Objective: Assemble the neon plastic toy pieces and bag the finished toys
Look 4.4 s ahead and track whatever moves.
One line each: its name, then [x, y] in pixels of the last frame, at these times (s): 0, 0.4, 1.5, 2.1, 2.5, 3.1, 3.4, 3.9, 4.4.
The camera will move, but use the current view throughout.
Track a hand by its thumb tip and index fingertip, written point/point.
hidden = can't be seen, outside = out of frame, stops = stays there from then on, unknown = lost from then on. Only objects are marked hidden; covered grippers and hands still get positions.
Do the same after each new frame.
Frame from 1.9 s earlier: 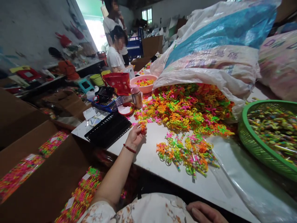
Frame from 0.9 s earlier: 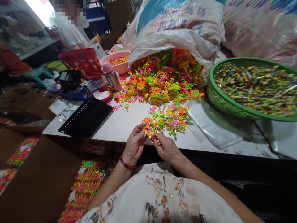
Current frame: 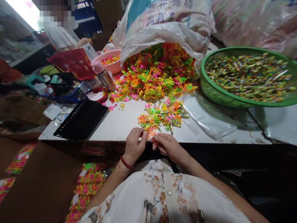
orange plastic toy bicycle: [151, 134] [150, 134] [154, 134] [159, 131] [159, 128] [151, 129] [151, 131] [154, 131] [154, 131]
yellow and orange toy bicycle: hidden hidden [149, 130] [145, 126] [123, 104] stops
left hand: [148, 134]/[148, 132] [148, 131]/[146, 131] [152, 135]/[152, 131] [142, 130]/[144, 126] [141, 121]/[140, 118] [152, 123]/[148, 122] [152, 122]/[151, 122] [154, 120]/[153, 120] unknown
right hand: [153, 136]/[153, 144] [154, 135]/[155, 143] [156, 136]/[153, 136] [159, 133]/[158, 135] [160, 129]/[160, 131] [163, 128]/[160, 125] [164, 130]/[163, 128] [163, 128]/[163, 126] [161, 131]/[158, 127]

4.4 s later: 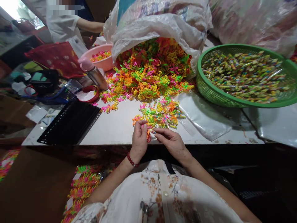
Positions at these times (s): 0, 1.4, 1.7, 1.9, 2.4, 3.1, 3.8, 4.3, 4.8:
yellow and orange toy bicycle: [111, 107] [119, 108] [115, 109] [114, 107] [125, 113] [108, 122] [108, 120] [112, 120] [116, 122]
handful of striped candy sticks: hidden hidden hidden [218, 86] [240, 75] [126, 101] [137, 105] stops
right hand: [156, 135]/[153, 130] [236, 87]/[234, 81] [215, 94]/[215, 86] [217, 91]/[217, 87] [240, 65]/[235, 75] [122, 102]/[126, 104] [128, 120]/[129, 119] [129, 122]/[131, 122] [130, 125]/[131, 125]

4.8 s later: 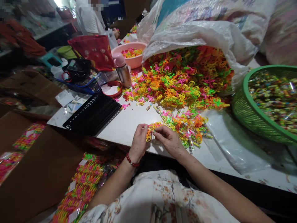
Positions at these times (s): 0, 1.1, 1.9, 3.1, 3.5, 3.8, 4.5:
left hand: [148, 125]/[148, 128] [143, 104]/[144, 102] [134, 105]/[129, 108] [137, 98]/[136, 95] [134, 102]/[136, 101] [139, 100]/[137, 102] [134, 103]/[136, 102]
right hand: [154, 133]/[154, 133] [150, 110]/[148, 110] [163, 112]/[159, 112] [170, 152]/[164, 152] [174, 155]/[168, 153] [171, 155]/[166, 153] [170, 156]/[165, 154]

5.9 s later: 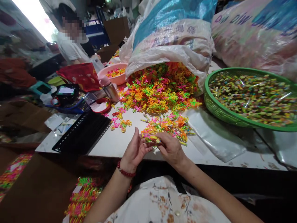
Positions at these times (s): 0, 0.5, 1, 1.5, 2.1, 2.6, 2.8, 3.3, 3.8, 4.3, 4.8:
pink and yellow toy bicycle: [148, 139] [146, 138] [147, 141] [150, 144] [148, 145] hidden hidden hidden hidden hidden hidden
pink and green toy bicycle: hidden hidden hidden hidden hidden hidden hidden hidden hidden [125, 107] [125, 114]
small yellow candy stick: hidden hidden hidden hidden hidden hidden hidden hidden [146, 122] [156, 137] [158, 137]
left hand: [138, 127]/[149, 133] [145, 130]/[143, 130] [144, 129]/[146, 131] [146, 132]/[147, 132] [145, 132]/[146, 134] [136, 124]/[136, 121] [128, 125]/[129, 121] [120, 111]/[121, 107] [116, 106]/[118, 105] [127, 109]/[126, 111] [123, 110]/[123, 111]
right hand: [157, 141]/[151, 137] [154, 144]/[152, 136] [155, 142]/[153, 138] [153, 144]/[152, 142] [152, 146]/[150, 146] [169, 129]/[167, 125] [156, 119]/[154, 114] [144, 122]/[143, 117] [140, 124]/[140, 122] [151, 138]/[151, 141] [151, 137]/[150, 139]

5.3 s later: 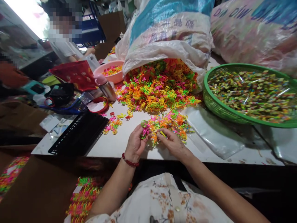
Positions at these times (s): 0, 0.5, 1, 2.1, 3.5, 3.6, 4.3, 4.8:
pink and green toy bicycle: [146, 130] [152, 138] [152, 140] hidden hidden hidden hidden hidden
toy bicycle with red and yellow wheels: hidden hidden hidden [125, 116] [146, 135] [146, 135] [149, 138] [144, 139]
small yellow candy stick: [162, 133] [162, 136] [159, 139] hidden hidden hidden hidden hidden
small yellow candy stick: hidden hidden hidden [165, 133] [159, 135] [163, 134] [153, 139] [147, 141]
left hand: [145, 124]/[146, 122] [151, 128]/[150, 132] [150, 129]/[149, 135] [123, 114]/[124, 118] [144, 128]/[144, 129] [144, 128]/[144, 129] [145, 131]/[146, 131] [141, 131]/[143, 131]
right hand: [156, 134]/[155, 135] [158, 137]/[155, 136] [158, 141]/[153, 138] [159, 133]/[163, 137] [155, 137]/[156, 136] [157, 135]/[159, 135] [154, 142]/[152, 139] [151, 143]/[146, 142]

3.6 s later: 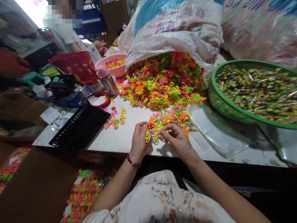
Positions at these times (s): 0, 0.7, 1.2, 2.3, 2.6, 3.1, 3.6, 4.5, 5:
small yellow candy stick: [167, 131] [155, 135] [150, 137] hidden hidden hidden hidden hidden hidden
left hand: [147, 124]/[147, 124] [148, 127]/[148, 127] [144, 127]/[145, 127] [126, 114]/[123, 109] [125, 119]/[118, 114] [127, 124]/[114, 114] [125, 121]/[111, 116] [126, 122]/[109, 115] [127, 123]/[109, 114]
right hand: [160, 132]/[162, 132] [156, 138]/[155, 135] [153, 140]/[148, 138] [170, 141]/[165, 137] [139, 131]/[134, 125] [115, 115]/[115, 114] [108, 112]/[103, 111] unknown

